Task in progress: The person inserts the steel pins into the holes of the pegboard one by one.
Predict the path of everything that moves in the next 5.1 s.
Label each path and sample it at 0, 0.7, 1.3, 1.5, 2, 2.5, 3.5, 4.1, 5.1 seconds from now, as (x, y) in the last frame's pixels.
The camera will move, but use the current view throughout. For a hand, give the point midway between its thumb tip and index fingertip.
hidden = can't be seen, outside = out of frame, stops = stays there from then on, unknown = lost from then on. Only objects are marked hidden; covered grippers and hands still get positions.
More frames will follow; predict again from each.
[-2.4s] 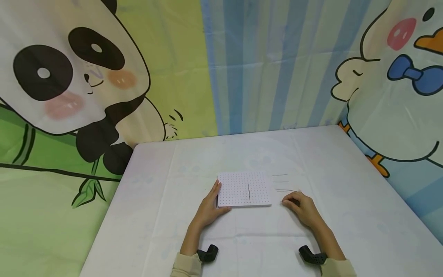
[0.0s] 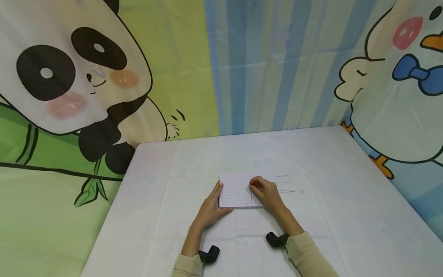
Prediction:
thin steel pin: (287, 192) (287, 192) (287, 192) (287, 192) (287, 192) (286, 191) (285, 186) (260, 182) (249, 183)
right hand: (249, 186) (264, 180) (282, 189) (283, 189) (287, 190) (284, 193) (285, 187) (260, 180) (248, 182)

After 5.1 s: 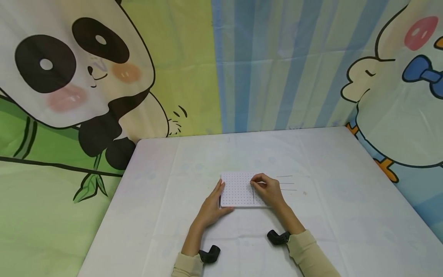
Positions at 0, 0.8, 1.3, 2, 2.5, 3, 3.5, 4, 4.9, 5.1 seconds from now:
thin steel pin: (289, 190) (289, 190) (289, 190) (289, 190) (286, 189) (288, 183) (288, 179) (258, 180) (252, 182) (251, 183)
right hand: (250, 182) (252, 182) (278, 179) (284, 189) (284, 190) (288, 183) (289, 177) (259, 178) (251, 181) (251, 181)

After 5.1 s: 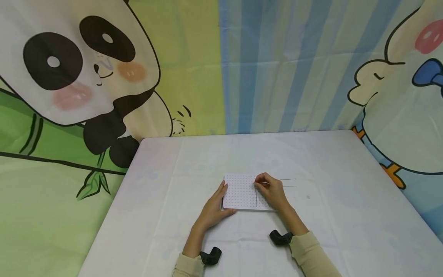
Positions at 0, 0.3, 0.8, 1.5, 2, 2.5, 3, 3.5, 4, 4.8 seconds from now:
thin steel pin: (290, 186) (290, 186) (290, 186) (290, 186) (287, 185) (286, 185) (286, 183) (278, 179) (262, 179) (255, 180)
right hand: (254, 183) (254, 183) (258, 180) (288, 181) (285, 186) (285, 186) (285, 185) (276, 177) (262, 175) (254, 180)

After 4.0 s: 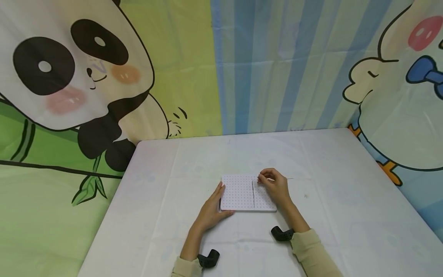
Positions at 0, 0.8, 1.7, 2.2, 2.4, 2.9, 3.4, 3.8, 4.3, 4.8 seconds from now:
thin steel pin: (289, 178) (289, 178) (289, 178) (289, 178) (289, 178) (281, 179) (280, 179) (281, 176) (275, 173) (253, 178)
right hand: (259, 176) (251, 181) (252, 182) (275, 171) (280, 173) (280, 179) (281, 179) (282, 175) (275, 168) (253, 175)

